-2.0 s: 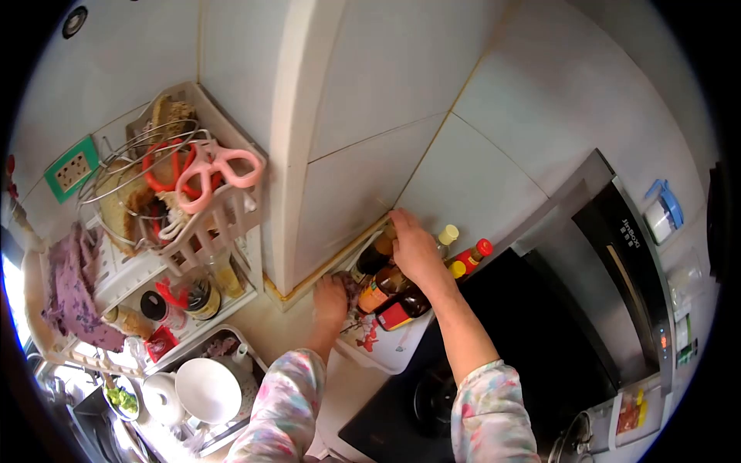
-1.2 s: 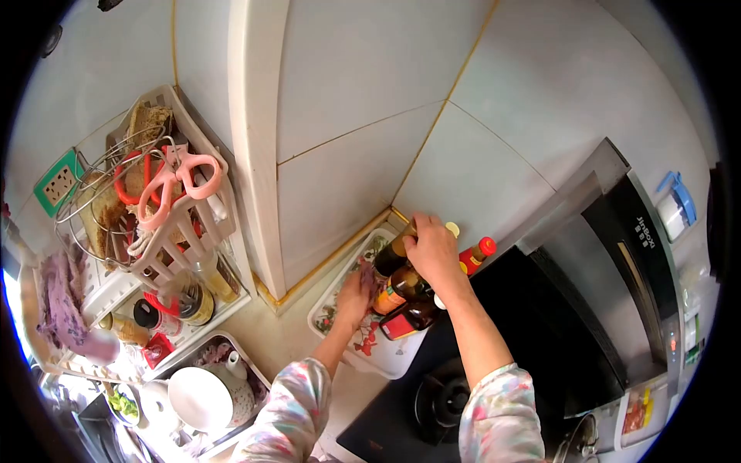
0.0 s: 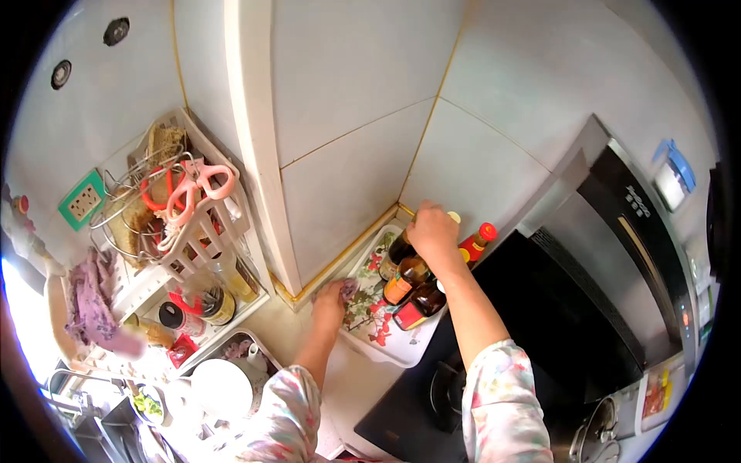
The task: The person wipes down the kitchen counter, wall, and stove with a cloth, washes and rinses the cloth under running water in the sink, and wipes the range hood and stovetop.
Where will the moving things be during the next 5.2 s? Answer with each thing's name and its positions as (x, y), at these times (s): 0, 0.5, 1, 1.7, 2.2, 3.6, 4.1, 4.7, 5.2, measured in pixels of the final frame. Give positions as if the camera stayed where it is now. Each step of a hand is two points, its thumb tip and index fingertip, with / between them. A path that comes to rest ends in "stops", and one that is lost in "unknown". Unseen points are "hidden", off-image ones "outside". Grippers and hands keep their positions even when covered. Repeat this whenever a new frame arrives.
purple cleaning cloth: (346, 289) (332, 297) (442, 334) (421, 303) (417, 340) (410, 323) (423, 304) stops
red-capped sauce bottle: (474, 247) (463, 264) (458, 276) (425, 312) (433, 309) (413, 300) (409, 285) (403, 297) (414, 291)
dark bottle with gold cap: (404, 244) (417, 218) stops
left hand: (339, 295)/(344, 283) (328, 307)/(333, 292) (428, 343)/(440, 332) (438, 318)/(424, 289) (423, 351)/(418, 338) (449, 284)/(445, 275) (445, 268)/(443, 263) (441, 268)/(436, 264) (448, 266)/(448, 257)
right hand: (412, 222)/(425, 215) (480, 236)/(482, 227) (478, 237)/(488, 241) (445, 288)/(457, 294) (457, 326)/(461, 310) (403, 318)/(434, 304) (405, 293)/(454, 270) (407, 314)/(420, 296) (404, 319)/(422, 301)

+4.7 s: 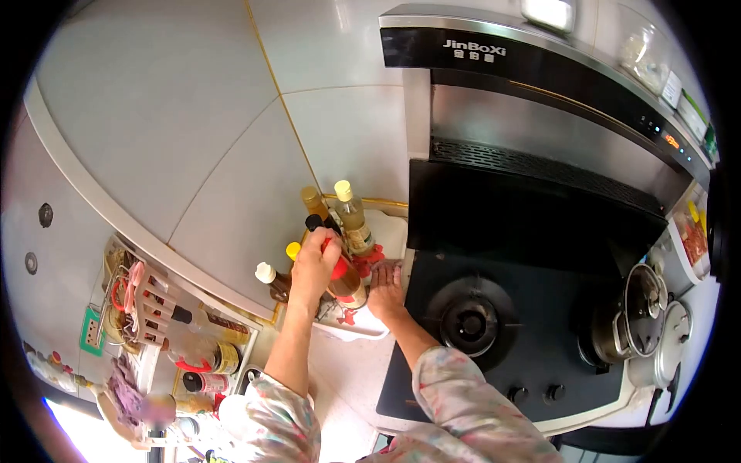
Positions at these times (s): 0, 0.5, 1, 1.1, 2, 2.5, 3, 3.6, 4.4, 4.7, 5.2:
purple cleaning cloth: (386, 269) (387, 269) (357, 334) (363, 319) (416, 269) (393, 355) (348, 435) outside (336, 423) outside hidden
red-capped sauce bottle: (343, 278) (352, 268) (358, 261) (358, 261) (352, 253) stops
left hand: (336, 241)/(334, 239) (345, 235)/(339, 228) (349, 226)/(343, 217) (351, 224)/(344, 214) (379, 341)/(368, 325) (355, 336)/(353, 323) (303, 442)/(308, 433) outside outside outside unknown
right hand: (374, 287)/(377, 265) (373, 293)/(381, 269) (356, 334)/(360, 327) (364, 327)/(365, 319) (401, 291)/(405, 281) (377, 373)/(379, 373) (342, 432)/(337, 427) outside (340, 429)/(333, 422) outside unknown

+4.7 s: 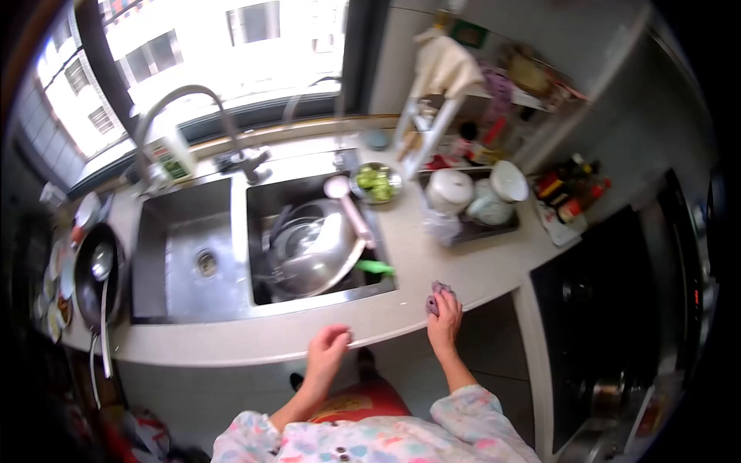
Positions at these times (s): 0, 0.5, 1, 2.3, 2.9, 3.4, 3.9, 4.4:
purple cleaning cloth: (438, 297) (206, 317) (186, 277) (189, 240) (202, 251) (203, 254) (194, 252) (207, 256)
left hand: (346, 335)/(349, 330) (202, 345)/(201, 338) (177, 267)/(178, 261) (174, 236)/(176, 240) (212, 243)/(217, 243) (214, 258)/(212, 259) (208, 253)/(210, 254) (213, 246)/(213, 246)
right hand: (433, 309)/(435, 295) (209, 332)/(201, 314) (219, 209)/(224, 196) (189, 226)/(193, 226) (204, 230)/(204, 232) (193, 243)/(193, 239) (198, 241)/(200, 240) (210, 247)/(212, 246)

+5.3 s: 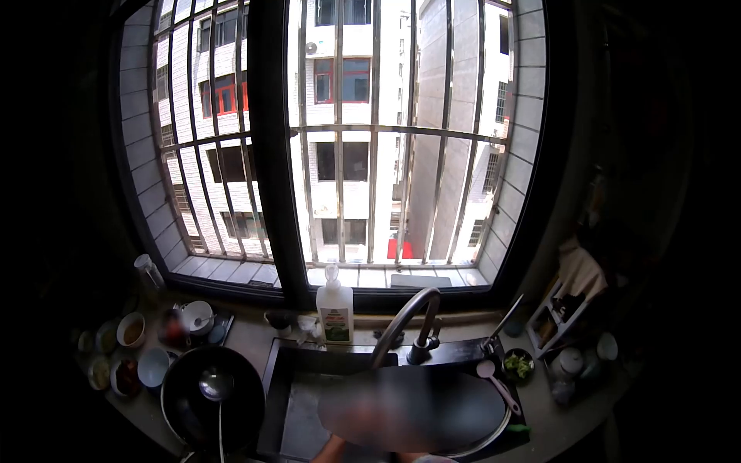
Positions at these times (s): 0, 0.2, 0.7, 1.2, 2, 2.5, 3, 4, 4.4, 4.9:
purple cleaning cloth: hidden hidden (351, 420) (348, 415) (365, 423) (362, 427) (358, 419) (374, 435) (422, 452) (413, 398)
left hand: (364, 418)/(361, 411) (373, 415)/(367, 412) (346, 411)/(344, 413) (362, 415)/(366, 415) (383, 434)/(383, 426) (374, 427)/(362, 422) (372, 426)/(372, 421) (385, 435)/(375, 433) (416, 460)/(414, 444) (414, 406)/(404, 392)
right hand: (361, 405)/(367, 399) (354, 406)/(354, 403) (355, 413)/(351, 412) (364, 403)/(362, 404) (357, 417)/(354, 416) (357, 405)/(358, 414) (359, 410)/(351, 407) (364, 416)/(368, 423) (440, 337)/(450, 330) (430, 330)/(431, 326)

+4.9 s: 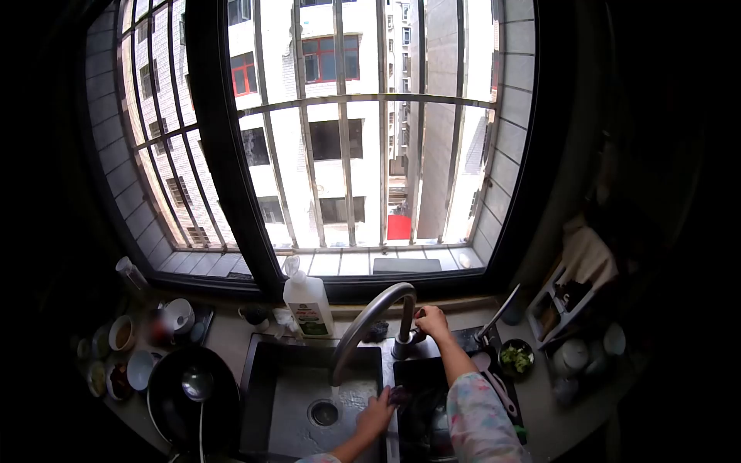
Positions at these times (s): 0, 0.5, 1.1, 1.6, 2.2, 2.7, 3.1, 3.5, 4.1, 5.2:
purple cleaning cloth: (397, 397) (372, 424) outside outside hidden hidden hidden hidden hidden hidden
left hand: (397, 406)/(388, 390) (376, 429)/(375, 425) outside outside unknown
right hand: (416, 320)/(418, 316) (366, 420)/(368, 405) outside unknown

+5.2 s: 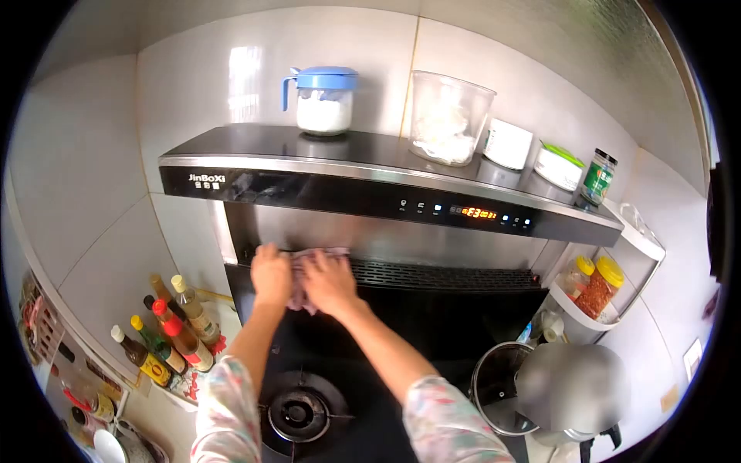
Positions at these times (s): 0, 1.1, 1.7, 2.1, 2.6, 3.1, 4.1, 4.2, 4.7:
purple cleaning cloth: (306, 275) (479, 283) (280, 261) (316, 291) (372, 313) (276, 322) (409, 439) (435, 454) outside
left hand: (286, 263)/(284, 262) (481, 286)/(475, 275) (277, 294)/(267, 271) (328, 326)/(314, 305) (352, 329)/(351, 306) (295, 328)/(289, 310) (423, 453)/(415, 452) outside outside
right hand: (306, 279)/(308, 259) (484, 277)/(491, 266) (282, 286)/(276, 261) (328, 316)/(324, 297) (363, 319)/(367, 309) (294, 337)/(285, 326) (418, 461)/(415, 455) outside outside

